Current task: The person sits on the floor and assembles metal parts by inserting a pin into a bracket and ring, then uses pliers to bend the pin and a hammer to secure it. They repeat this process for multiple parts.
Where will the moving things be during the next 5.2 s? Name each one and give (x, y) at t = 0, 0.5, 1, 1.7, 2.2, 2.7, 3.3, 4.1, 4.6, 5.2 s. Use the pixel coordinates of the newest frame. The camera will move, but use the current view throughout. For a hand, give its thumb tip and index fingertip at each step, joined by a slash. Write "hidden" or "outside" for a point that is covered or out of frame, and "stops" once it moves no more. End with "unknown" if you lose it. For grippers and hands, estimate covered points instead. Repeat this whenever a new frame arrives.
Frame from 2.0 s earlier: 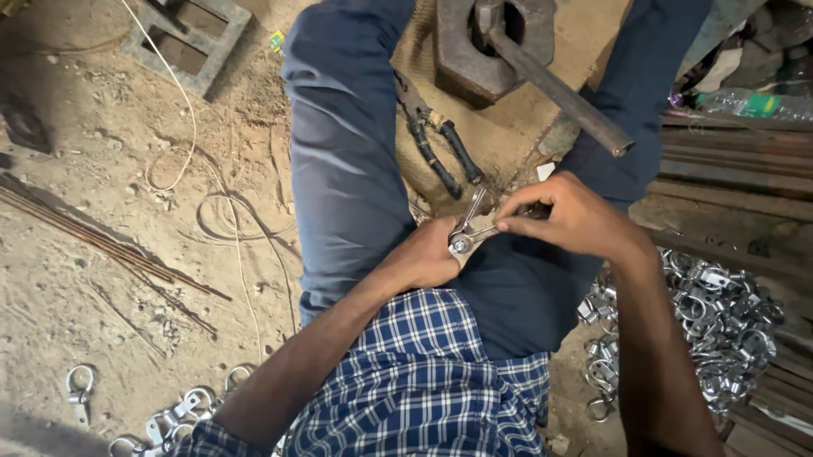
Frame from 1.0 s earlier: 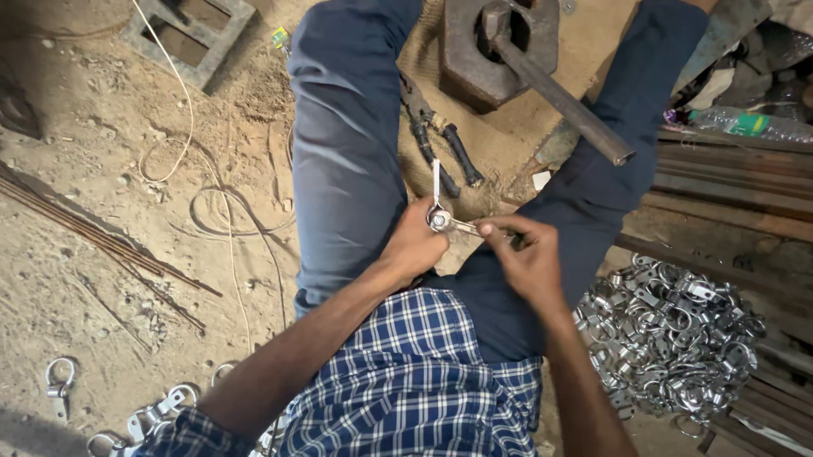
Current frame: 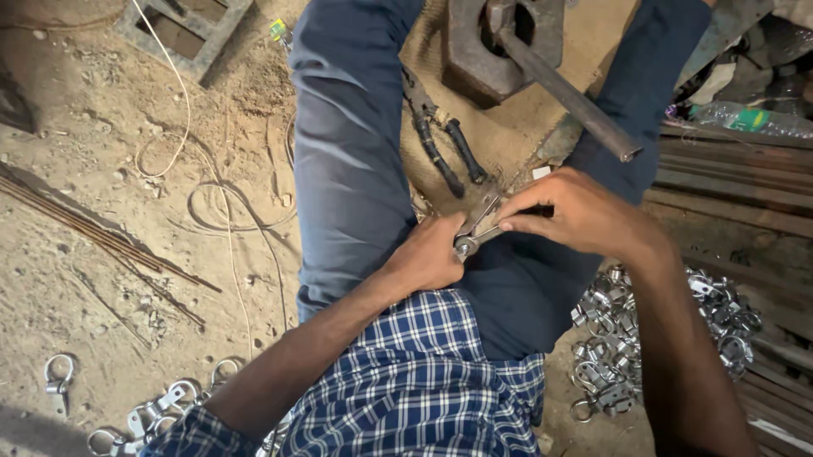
shiny metal ring with bolted bracket: (465, 236) (447, 214) (436, 197) (469, 236) (449, 216) (462, 221) (469, 242) (466, 234) (462, 225) (450, 219)
small steel wrench: (498, 230) (484, 220) (469, 233) (501, 231) (485, 218) (496, 224) (498, 229) (493, 229) (498, 230) (492, 236)
left hand: (456, 254)/(462, 232) (447, 239)/(455, 217) (444, 224)/(447, 204) (456, 253)/(461, 231) (446, 239)/(455, 210) (458, 248)/(468, 220) (452, 261)/(467, 232) (452, 256)/(463, 233) (466, 243)/(462, 224) (448, 246)/(458, 224)
right hand: (504, 230)/(498, 218) (492, 217)/(486, 208) (477, 236)/(472, 232) (513, 237)/(500, 225) (493, 216)/(486, 207) (509, 228)/(498, 216) (503, 233)/(502, 219) (498, 225)/(509, 205) (508, 223)/(502, 210) (490, 247)/(500, 230)

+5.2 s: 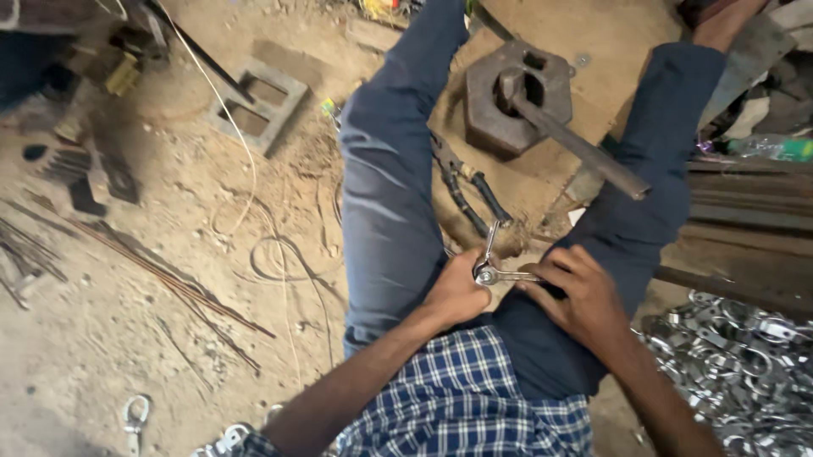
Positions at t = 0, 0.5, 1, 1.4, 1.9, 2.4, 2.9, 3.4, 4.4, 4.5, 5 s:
shiny metal ring with bolted bracket: (485, 263) (464, 241) (475, 240) (493, 237) (488, 238) (482, 229) (485, 227) (482, 250) (505, 290) (509, 286) (535, 302)
small steel wrench: (523, 277) (508, 250) (509, 257) (519, 268) (513, 266) (505, 263) (542, 248) (514, 218) stops
left hand: (484, 288)/(493, 267) (479, 266)/(485, 245) (493, 262)/(489, 234) (498, 261)/(492, 231) (494, 258)/(483, 243) (500, 253)/(484, 230) (500, 245)/(499, 223) (495, 257)/(500, 227) (506, 312)/(504, 276) (508, 306)/(504, 273) (529, 318)/(532, 295)
right hand: (523, 288)/(532, 271) (502, 259)/(507, 234) (507, 266)/(521, 262) (519, 269)/(527, 269) (512, 271)/(524, 271) (507, 271)/(514, 274) (542, 260)/(551, 238) (539, 201)/(523, 186) (515, 300)/(517, 293) (515, 297)/(518, 291) (560, 316)/(557, 320)

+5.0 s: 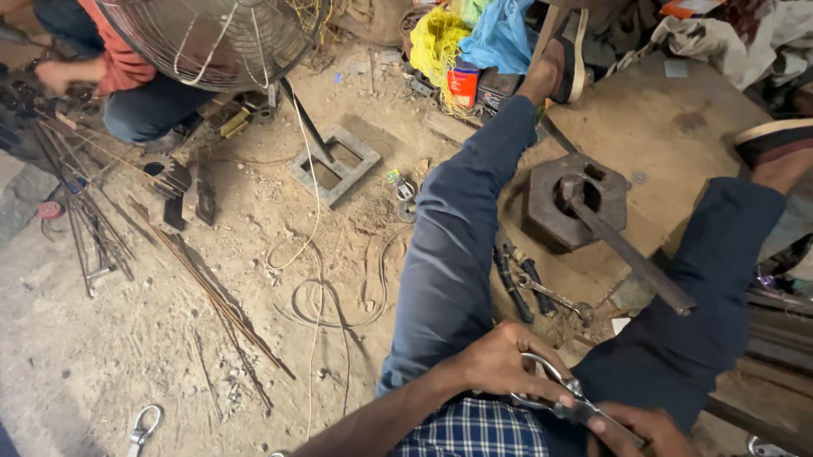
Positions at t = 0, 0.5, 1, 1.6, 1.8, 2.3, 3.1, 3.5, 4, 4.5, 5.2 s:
shiny metal ring with bolted bracket: (568, 392) (556, 372) (588, 368) (532, 270) (530, 264) (534, 247) (532, 249) (527, 251) (527, 251) (524, 253) (541, 256)
metal-handled hammer: (617, 244) (617, 244) (617, 244) (603, 232) (592, 234) (598, 257) (591, 266) (583, 271) (658, 249) (577, 272) (593, 287)
left hand: (562, 401)/(567, 380) (555, 389)/(555, 362) (546, 379)/(585, 334) (535, 288)/(529, 276) (534, 287)/(522, 267) (531, 270)/(519, 235) (530, 272)/(522, 238) (529, 271)/(516, 235) (526, 269)/(508, 249) (525, 271)/(515, 251) (541, 280)/(523, 257)
right hand: (593, 418)/(589, 423) (566, 388)/(558, 385) (606, 365)/(605, 368) (623, 262)/(627, 238) (614, 285)/(621, 257) (607, 303)/(617, 271) (603, 326)/(606, 286) (591, 332)/(600, 294) (653, 331)/(678, 293) (584, 330)/(592, 290) (590, 343)/(604, 311)

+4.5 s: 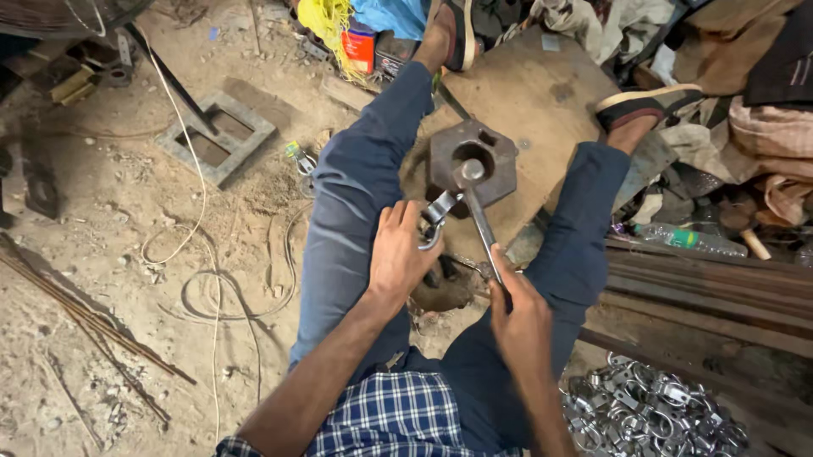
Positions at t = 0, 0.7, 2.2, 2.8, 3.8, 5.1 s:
shiny metal ring with bolted bracket: (434, 215) (451, 217) (446, 219) (446, 218) (448, 222) (431, 263)
metal-handled hammer: (484, 228) (499, 241) (526, 241) (505, 216) (504, 222) (525, 207)
left hand: (436, 232)/(426, 213) (451, 240)/(434, 218) (449, 220)/(452, 225) (446, 222)/(454, 238) (440, 219)/(452, 233) (451, 273)/(443, 251)
right hand: (492, 282)/(498, 244) (497, 294)/(508, 263) (513, 295)/(527, 264) (503, 272)/(510, 240) (499, 275)/(510, 244) (526, 322)/(533, 300)

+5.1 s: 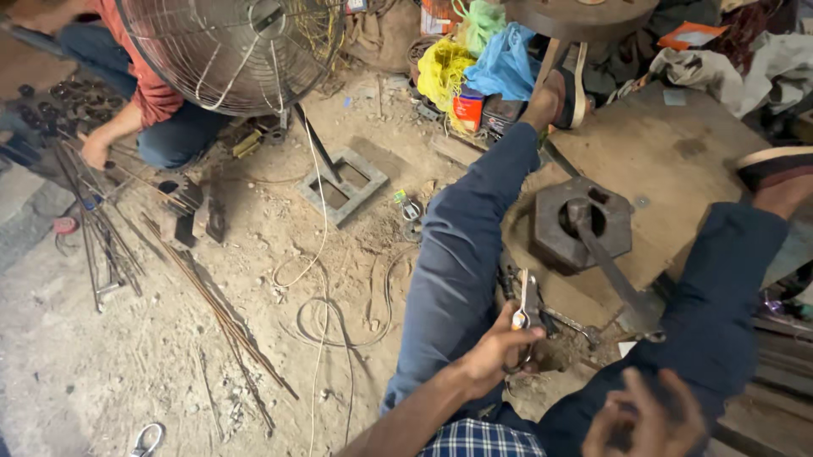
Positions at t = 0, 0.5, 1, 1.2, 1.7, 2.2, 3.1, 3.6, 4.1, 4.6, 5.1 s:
shiny metal ring with bolted bracket: (521, 320) (513, 318) (515, 318) (519, 324) (532, 332) (550, 345) (566, 392) (573, 409) (568, 406) (561, 388) (562, 396)
left hand: (541, 332)/(534, 310) (530, 324)/(525, 302) (525, 311)/(531, 309) (533, 315)/(539, 309) (537, 328)/(545, 313) (557, 359)/(565, 342) (565, 410)/(577, 395) (572, 421)/(577, 415) (570, 419)/(572, 405) (570, 406)/(559, 401) (565, 427)/(559, 403)
right hand: (624, 399)/(634, 376) (593, 417)/(583, 404) (570, 390)/(580, 361) (565, 392)/(575, 360) (568, 388)/(582, 357) (549, 389)/(536, 354) (591, 393)/(589, 370) (584, 389)/(563, 356) (572, 387)/(557, 365) (640, 384)/(598, 372) (621, 376)/(589, 381)

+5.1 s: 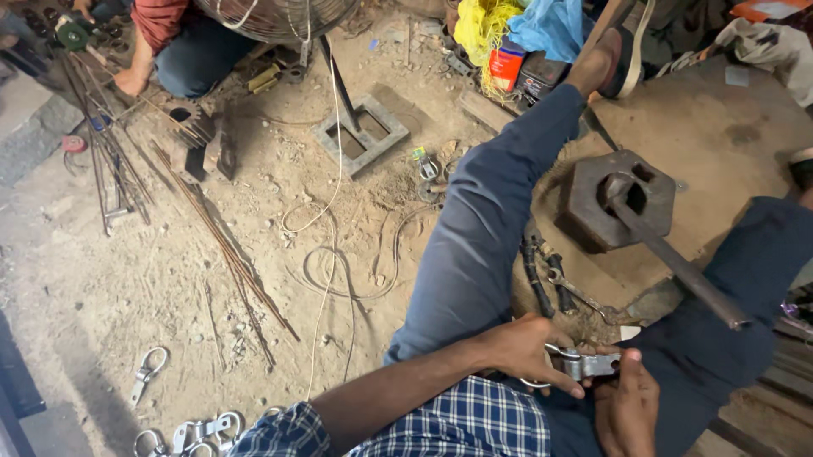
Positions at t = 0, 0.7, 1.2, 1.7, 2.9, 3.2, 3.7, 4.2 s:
shiny metal ring with bolted bracket: (572, 366) (575, 357) (578, 346) (569, 308) (568, 341) (582, 349) (597, 354) (601, 353)
left hand: (576, 396)/(570, 372) (582, 362)/(577, 365) (579, 335)/(580, 343) (569, 299)/(566, 322) (570, 362)/(573, 337) (565, 352)/(579, 316) (582, 373)/(605, 320) (591, 364)/(599, 333)
right hand: (635, 352)/(599, 353) (600, 352)/(593, 341) (702, 374)/(653, 327) (686, 359)/(637, 319) (585, 351)/(590, 340) (579, 352)/(593, 350) (622, 372)/(627, 367) (628, 358)/(644, 335)

